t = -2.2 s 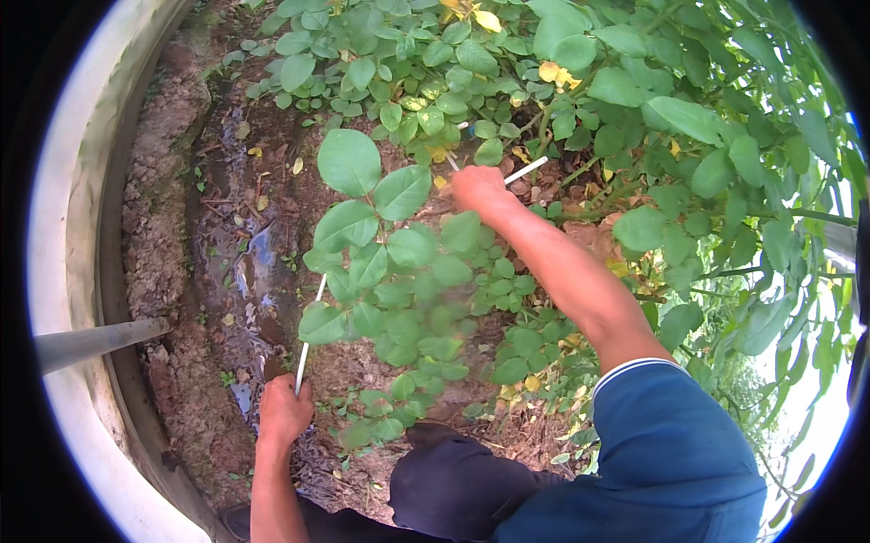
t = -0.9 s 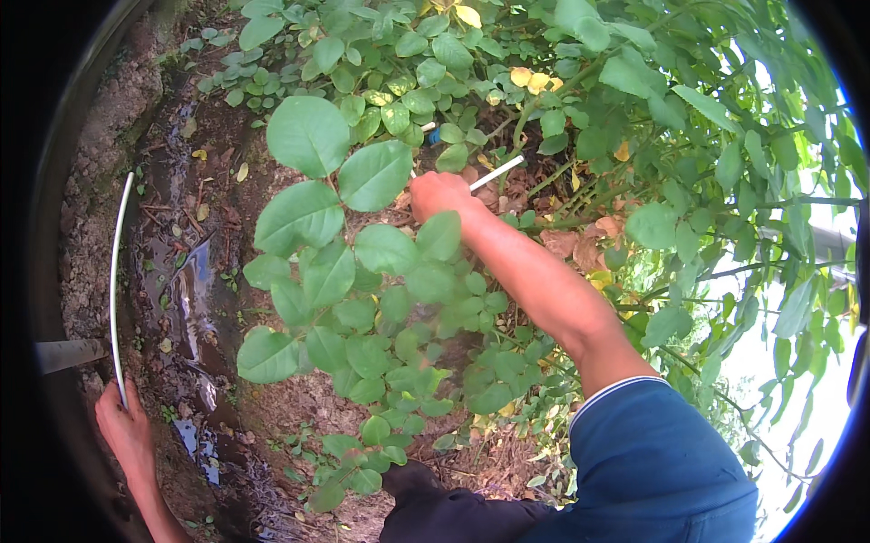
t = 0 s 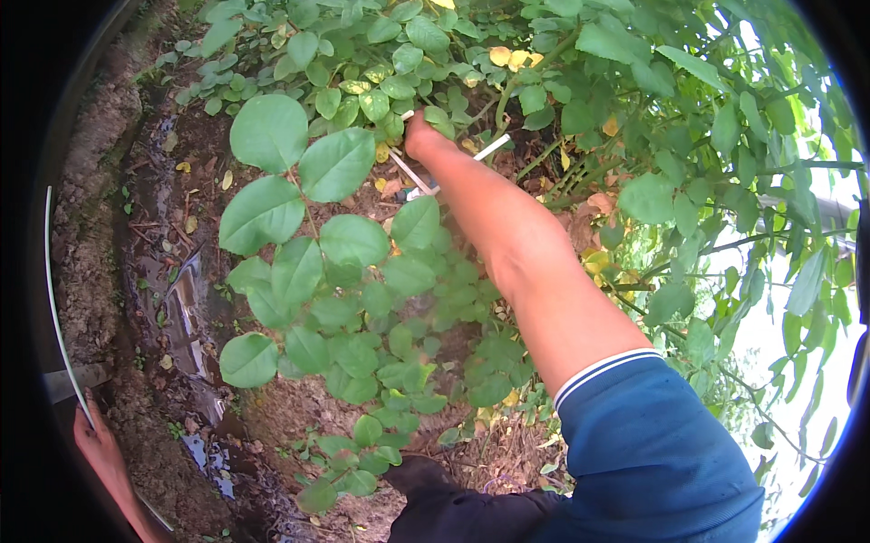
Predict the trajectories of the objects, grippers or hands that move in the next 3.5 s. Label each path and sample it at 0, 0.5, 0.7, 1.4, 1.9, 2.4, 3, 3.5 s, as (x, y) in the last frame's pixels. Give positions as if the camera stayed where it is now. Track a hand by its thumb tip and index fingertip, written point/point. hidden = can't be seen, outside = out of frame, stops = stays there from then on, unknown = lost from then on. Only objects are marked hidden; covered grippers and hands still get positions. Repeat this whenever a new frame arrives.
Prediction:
long thin white tube: (65, 360) (85, 366) (90, 366) (112, 374) (124, 367) (122, 378) (108, 373) (115, 375)
left hand: (89, 399)/(89, 392) (107, 406)/(113, 406) (113, 406)/(119, 408) (133, 409)/(144, 428) (145, 407)/(157, 423) (148, 416)/(161, 429) (140, 417)/(157, 433) (149, 420)/(165, 439)
right hand: (403, 136)/(412, 119) (407, 142)/(415, 124) (401, 132)/(411, 117) (414, 113)/(417, 118) (416, 126)/(408, 125) (428, 127)/(406, 121) (403, 122)/(402, 118) (415, 130)/(410, 129)

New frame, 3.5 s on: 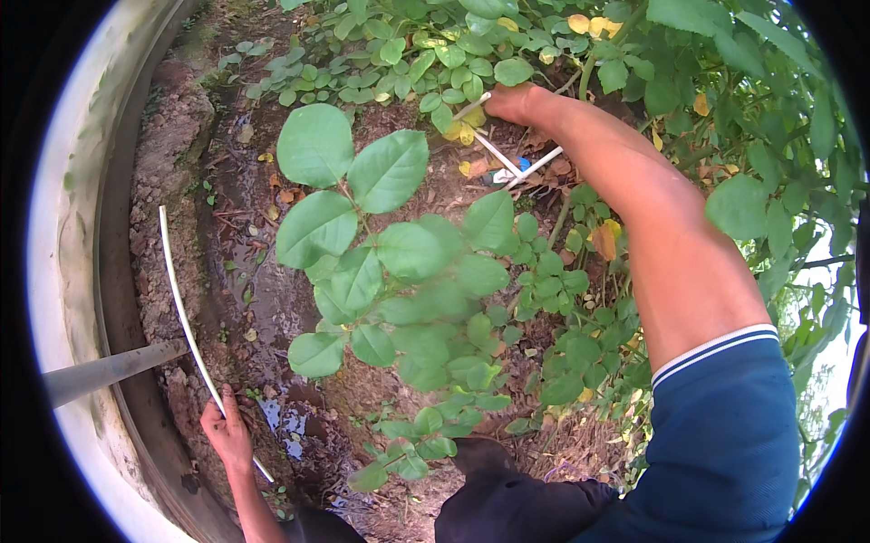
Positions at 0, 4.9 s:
left hand: (225, 389)/(238, 405) outside

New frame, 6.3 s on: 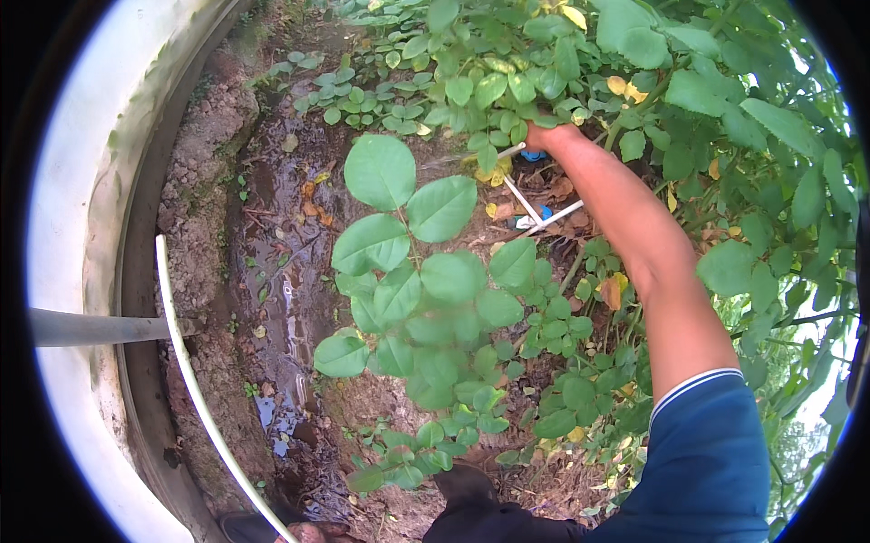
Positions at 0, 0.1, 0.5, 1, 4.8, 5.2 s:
long thin white tube: (208, 421) (198, 408) (206, 395) (215, 402) (259, 444) (256, 443)
left hand: (305, 524)/(336, 528) (308, 529)/(338, 532) (318, 525)/(350, 530) (321, 528)/(355, 542) (310, 493)/(342, 502) (309, 493)/(342, 502)
right hand: (512, 129)/(513, 123) (513, 104)/(512, 98) (520, 71)/(525, 67) (511, 132)/(514, 119) unknown

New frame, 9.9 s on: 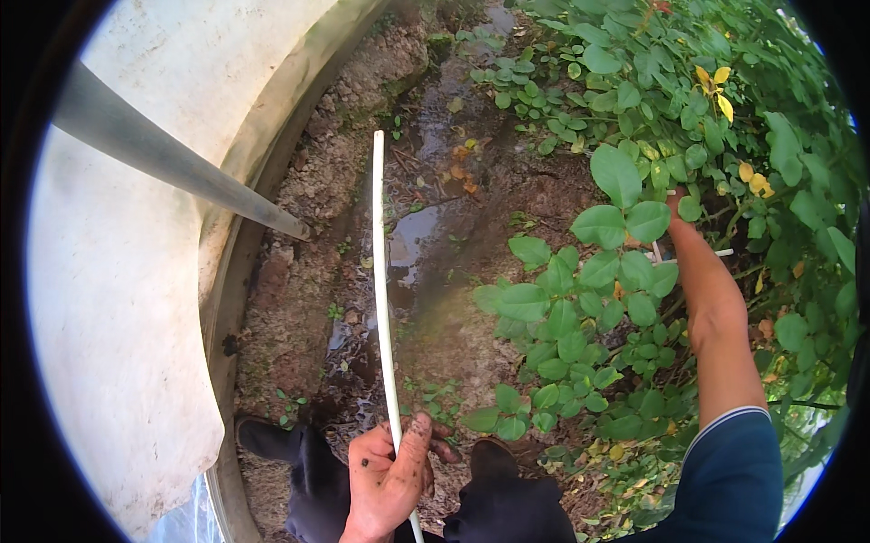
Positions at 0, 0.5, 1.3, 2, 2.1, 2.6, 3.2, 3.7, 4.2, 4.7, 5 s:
long thin white tube: (386, 348) (379, 340) (393, 327) (380, 326) (352, 319) (249, 153) (270, 178) (290, 188) (669, 49) (581, 113) (571, 179)
left hand: (414, 415)/(438, 435) (411, 415)/(437, 433) (435, 419)/(449, 453) (413, 412)/(440, 428) (386, 398)/(407, 417) (245, 156)/(237, 169) (234, 190)/(233, 197) (253, 201)/(243, 209) (666, 46)/(654, 56) (588, 114)/(573, 122) (579, 180)/(563, 191)
right hand: (654, 196)/(656, 190) (654, 198)/(658, 190) (649, 198)/(660, 191) (652, 197)/(659, 197) (648, 198)/(655, 199) (637, 194)/(642, 199) (635, 216)/(641, 219) (627, 233)/(633, 230) (645, 257)/(635, 250) (678, 247)/(660, 244) (681, 142)/(662, 141)

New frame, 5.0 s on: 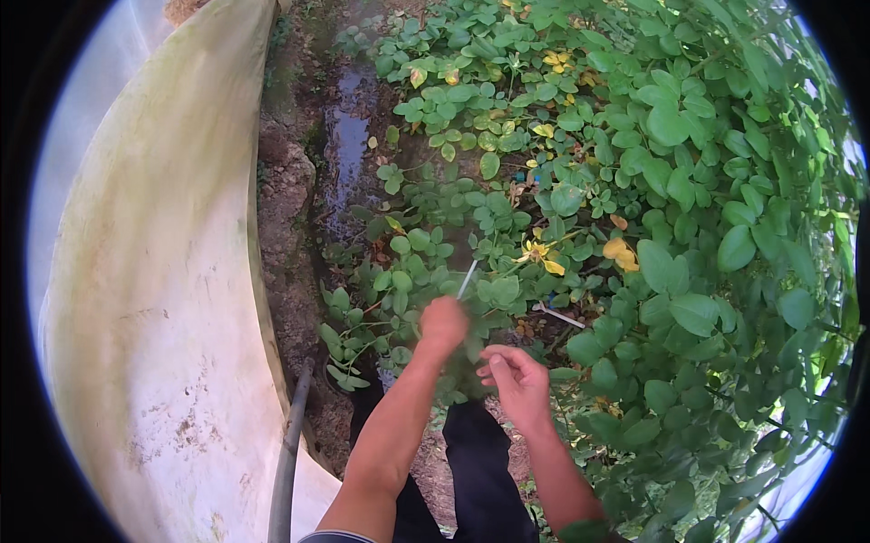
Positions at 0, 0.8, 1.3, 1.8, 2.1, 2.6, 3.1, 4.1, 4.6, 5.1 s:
long thin white tube: (455, 303) (464, 295) (462, 290) stops
left hand: (460, 307)/(453, 311) (467, 299)/(464, 309) (465, 294)/(462, 303) (460, 291)/(460, 301) (460, 288)/(458, 298) (457, 288)/(456, 297) (455, 291)/(454, 298) stops
right hand: (497, 356)/(488, 348) (536, 164)/(538, 160) (542, 180)/(551, 167) (546, 180)/(545, 169) (551, 175)/(546, 173) (553, 176)/(544, 171) (551, 179)/(546, 175) (530, 179)/(544, 174) stops

